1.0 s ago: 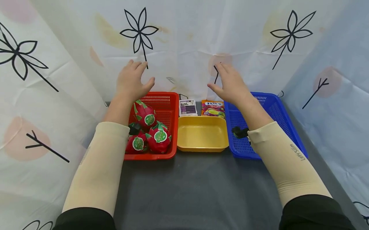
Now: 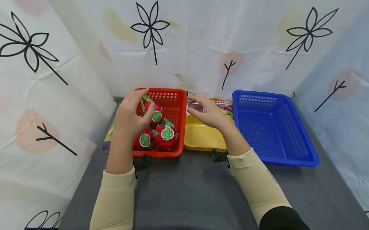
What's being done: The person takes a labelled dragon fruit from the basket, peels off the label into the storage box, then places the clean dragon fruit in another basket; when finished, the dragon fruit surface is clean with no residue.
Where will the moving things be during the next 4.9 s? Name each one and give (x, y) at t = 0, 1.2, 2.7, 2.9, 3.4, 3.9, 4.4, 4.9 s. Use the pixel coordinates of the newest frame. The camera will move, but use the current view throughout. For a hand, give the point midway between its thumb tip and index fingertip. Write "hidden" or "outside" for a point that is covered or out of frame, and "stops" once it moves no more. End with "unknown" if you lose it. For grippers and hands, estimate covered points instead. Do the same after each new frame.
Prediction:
pink dragon fruit: (165, 136) (164, 138) (161, 132) (160, 127) (175, 128) (199, 146) (207, 162) (208, 173)
round green and white label: (167, 134) (166, 137) (162, 130) (163, 125) (179, 129) (204, 149) (212, 165) (211, 175)
left hand: (150, 97) (143, 118) (139, 123) (138, 123) (143, 125) (125, 138) (113, 144) (113, 144)
right hand: (186, 104) (165, 131) (164, 126) (166, 121) (184, 126) (211, 147) (219, 165) (217, 176)

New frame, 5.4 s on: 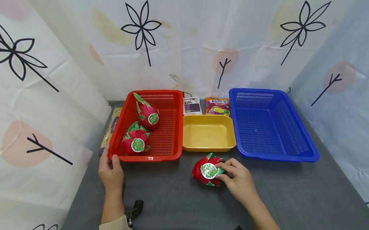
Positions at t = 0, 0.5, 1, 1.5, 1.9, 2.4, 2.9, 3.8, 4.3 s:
round green and white label: (209, 171) (209, 171) (208, 170) (209, 169) (210, 168) (209, 168) (209, 167) (206, 170) (208, 163)
left hand: (109, 150) (110, 150) (151, 150) (195, 163) (206, 167) (209, 169) stops

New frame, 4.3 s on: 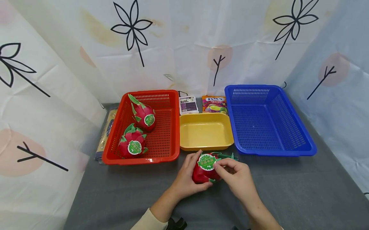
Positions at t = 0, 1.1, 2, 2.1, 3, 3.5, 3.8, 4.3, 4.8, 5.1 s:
round green and white label: (206, 162) (192, 119) (185, 122) (185, 125) (185, 140) stops
right hand: (213, 166) (198, 117) (189, 121) (188, 124) (188, 138) (191, 128) (200, 121) (232, 116) (267, 116) (283, 118)

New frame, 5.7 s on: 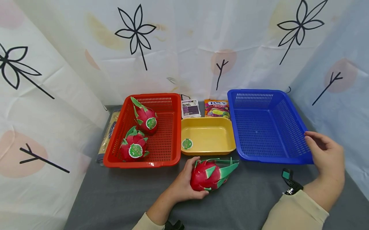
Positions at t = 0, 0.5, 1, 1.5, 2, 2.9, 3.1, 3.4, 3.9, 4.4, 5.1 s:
pink dragon fruit: (207, 176) (206, 172) (203, 159) (226, 135) (259, 129) (267, 145) (267, 145) (268, 145) (262, 145) stops
left hand: (203, 175) (203, 173) (200, 161) (223, 136) (255, 129) (267, 143) (267, 142) (271, 141) (271, 130) (235, 123) (170, 126)

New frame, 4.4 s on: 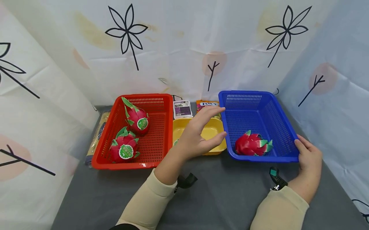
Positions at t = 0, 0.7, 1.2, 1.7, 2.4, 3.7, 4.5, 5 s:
left hand: (225, 123) (161, 126) (104, 127) (78, 130) (98, 138) stops
right hand: (296, 136) (296, 137) (296, 136) (296, 137) (297, 137) (250, 118) (196, 132) (163, 136)

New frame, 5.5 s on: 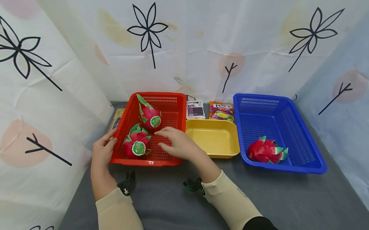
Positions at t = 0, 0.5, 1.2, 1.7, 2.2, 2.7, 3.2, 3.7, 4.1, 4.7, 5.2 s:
pink dragon fruit with sticker: (137, 144) (136, 144) (136, 145) (139, 145) (138, 140) (158, 140) (199, 158) (209, 176) (206, 175) (204, 176) (203, 176)
left hand: (113, 132) (113, 132) (113, 133) (113, 132) (113, 132) (112, 132) (113, 132) (113, 132) (113, 132) (111, 129) (146, 126)
right hand: (156, 141) (143, 143) (142, 148) (145, 149) (147, 142) (170, 142) (212, 163) (221, 182) (217, 179) (212, 178) (212, 179)

